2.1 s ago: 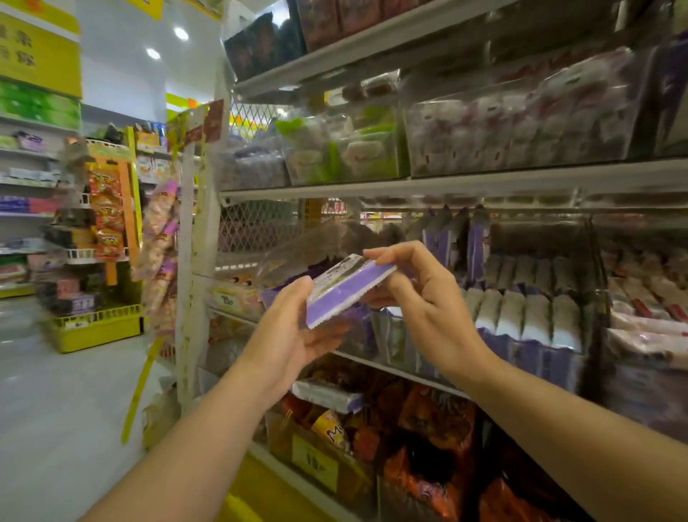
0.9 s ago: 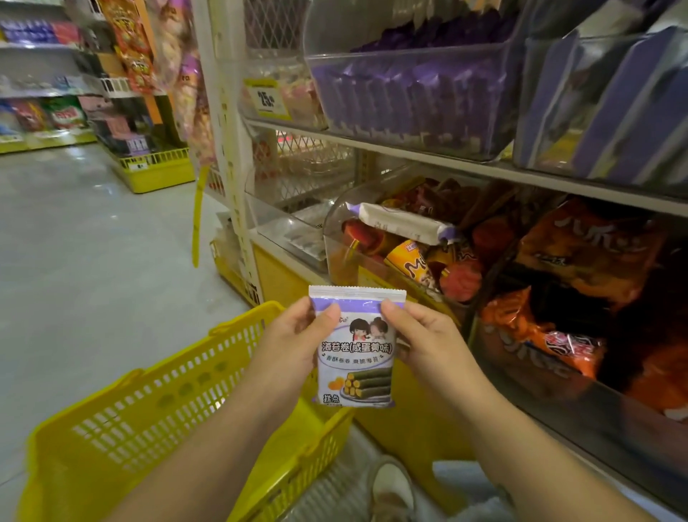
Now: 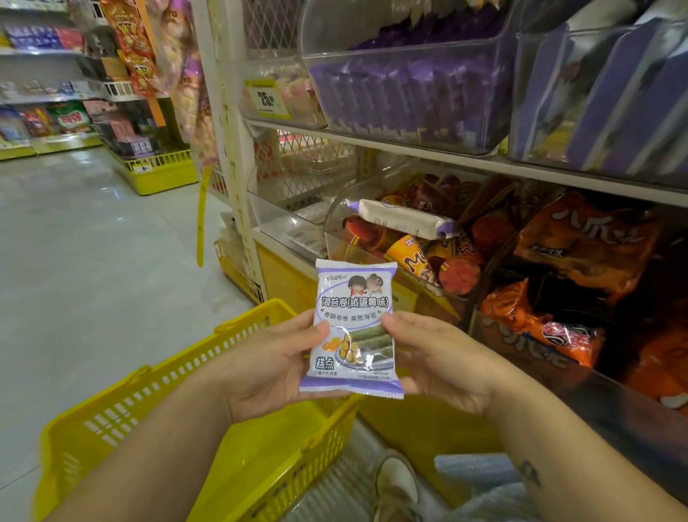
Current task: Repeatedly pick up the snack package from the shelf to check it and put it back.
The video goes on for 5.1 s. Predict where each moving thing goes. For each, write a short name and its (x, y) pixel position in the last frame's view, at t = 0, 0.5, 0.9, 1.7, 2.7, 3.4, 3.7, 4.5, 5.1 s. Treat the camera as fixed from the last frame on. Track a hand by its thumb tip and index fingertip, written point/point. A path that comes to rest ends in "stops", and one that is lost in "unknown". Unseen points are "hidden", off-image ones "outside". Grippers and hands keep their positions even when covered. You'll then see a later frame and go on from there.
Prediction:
purple and white seaweed roll packet: (354, 329) (354, 327) (358, 319) (350, 324) (354, 330) (359, 313) (368, 291) hidden outside
left hand: (338, 327)/(356, 304) (358, 324)/(356, 287) (346, 319)/(348, 278) (349, 318)/(341, 274) (334, 321)/(330, 291) (368, 327)/(353, 278) (377, 309)/(383, 254) (605, 27)/outside (566, 54)/(565, 47)
right hand: (378, 319)/(352, 327) (369, 323)/(350, 295) (363, 338)/(379, 276) (359, 355)/(350, 282) (357, 347)/(339, 293) (365, 311)/(348, 283) (383, 316)/(359, 270) unknown

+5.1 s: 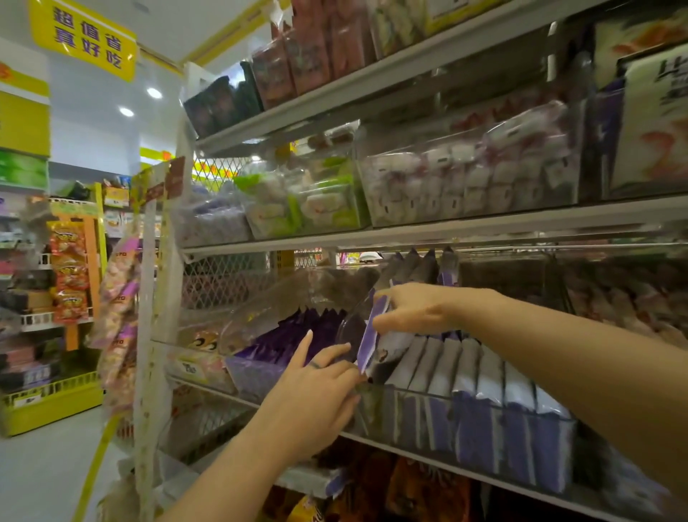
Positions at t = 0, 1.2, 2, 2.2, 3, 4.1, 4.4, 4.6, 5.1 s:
purple and white seaweed roll packet: (385, 328) (392, 391) stops
purple and white seaweed roll packet: (405, 390) (405, 390) (412, 386) (394, 323) (264, 432) outside outside outside outside
left hand: (361, 390)/(366, 376) (375, 404)/(382, 361) (370, 406)/(382, 366) (372, 406)/(383, 365) (231, 430)/(253, 413) outside outside outside outside
right hand: (367, 324)/(369, 327) (397, 382)/(375, 383) (400, 364)/(378, 355) (388, 299)/(379, 292) (243, 488)/(240, 500) outside outside outside outside

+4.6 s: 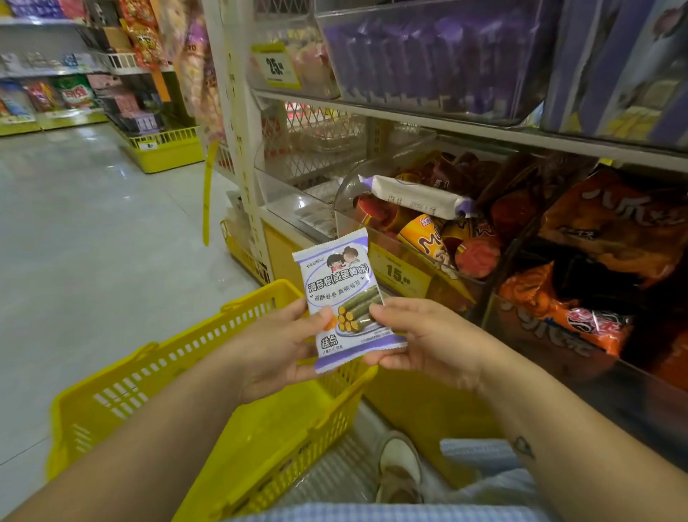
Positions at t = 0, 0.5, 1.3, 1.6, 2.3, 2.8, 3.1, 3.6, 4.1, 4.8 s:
purple and white seaweed roll packet: (347, 300) (337, 314) (353, 328) (358, 313) (366, 300) (396, 229) outside outside outside (682, 29)
left hand: (340, 313)/(346, 295) (332, 299)/(350, 281) (319, 309)/(323, 276) (333, 306)/(335, 267) (369, 327)/(330, 260) (358, 220)/(373, 172) outside (629, 41)/outside (602, 45)/outside (610, 30)/outside
right hand: (363, 311)/(349, 318) (354, 310)/(356, 270) (335, 344)/(339, 287) (350, 324)/(346, 277) (375, 297)/(359, 266) (434, 290)/(436, 178) unknown

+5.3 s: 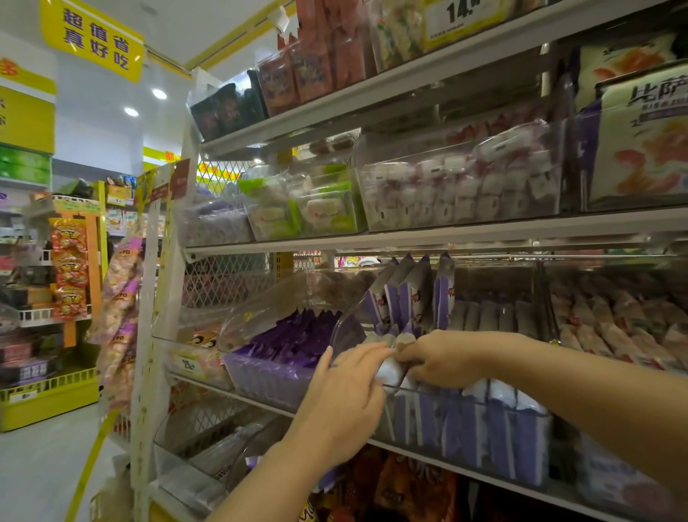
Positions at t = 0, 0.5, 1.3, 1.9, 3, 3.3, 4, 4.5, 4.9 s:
purple and white seaweed roll packet: (404, 393) (407, 377) stops
purple and white seaweed roll packet: (428, 414) (428, 414) (406, 374) (397, 313) outside outside outside outside outside
left hand: (379, 371)/(395, 340) (397, 370)/(408, 367) (393, 368)/(406, 369) (399, 364)/(409, 363) outside outside outside outside outside
right hand: (407, 370)/(397, 371) (422, 349)/(412, 344) (418, 322)/(417, 321) (416, 288)/(414, 291) outside outside outside outside outside

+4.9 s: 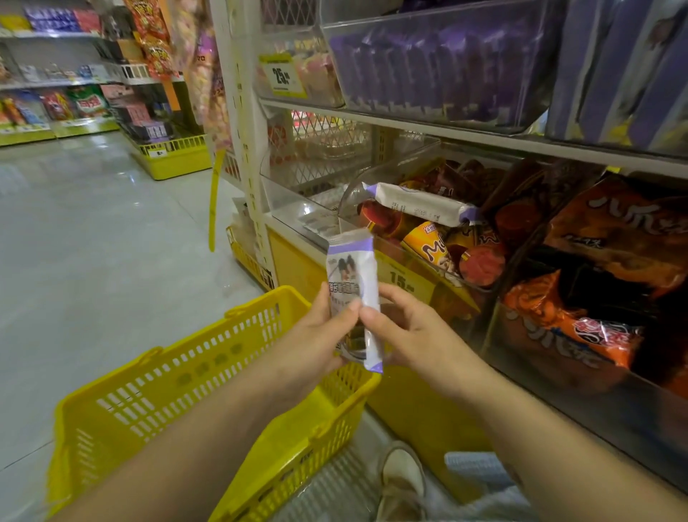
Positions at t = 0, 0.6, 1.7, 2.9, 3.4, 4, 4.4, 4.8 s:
purple and white seaweed roll packet: (355, 301) (355, 299) (354, 274) (364, 311) (370, 299) (526, 132) hidden hidden
left hand: (358, 302)/(346, 268) (344, 295)/(351, 261) (356, 337)/(329, 236) (347, 298)/(337, 263) (380, 345)/(352, 257) (437, 147)/(489, 115) outside outside
right hand: (359, 309)/(349, 286) (369, 319)/(369, 257) (379, 326)/(375, 258) (354, 331)/(347, 271) (367, 301)/(358, 268) (526, 248)/(506, 124) unknown

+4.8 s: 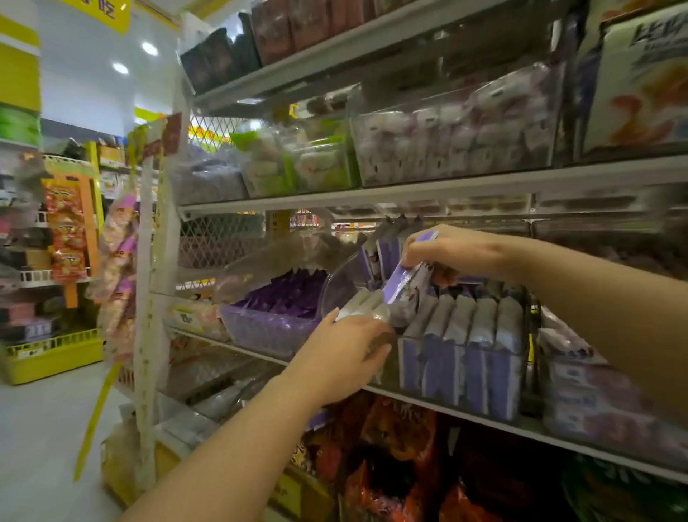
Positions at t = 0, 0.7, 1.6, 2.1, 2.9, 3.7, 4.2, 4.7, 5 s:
purple and white seaweed roll packet: (411, 278) (393, 323) (409, 347) (392, 355) (392, 355) hidden hidden hidden hidden
purple and white seaweed roll packet: (415, 342) (415, 342) (415, 342) (411, 329) (318, 305) outside outside (226, 517) (229, 511)
left hand: (390, 340)/(397, 332) (374, 344)/(385, 315) (389, 325)/(405, 324) (389, 324)/(402, 327) (292, 292)/(308, 283) (221, 521)/(233, 511) (199, 520)/(218, 513) outside/(220, 518) outside/(218, 486)
right hand: (398, 262)/(408, 272) (381, 313)/(381, 294) (401, 330)/(397, 344) (398, 306)/(390, 315) (338, 287)/(339, 301) (250, 505)/(234, 512) (245, 501)/(224, 519) (241, 521)/outside (246, 511)/outside

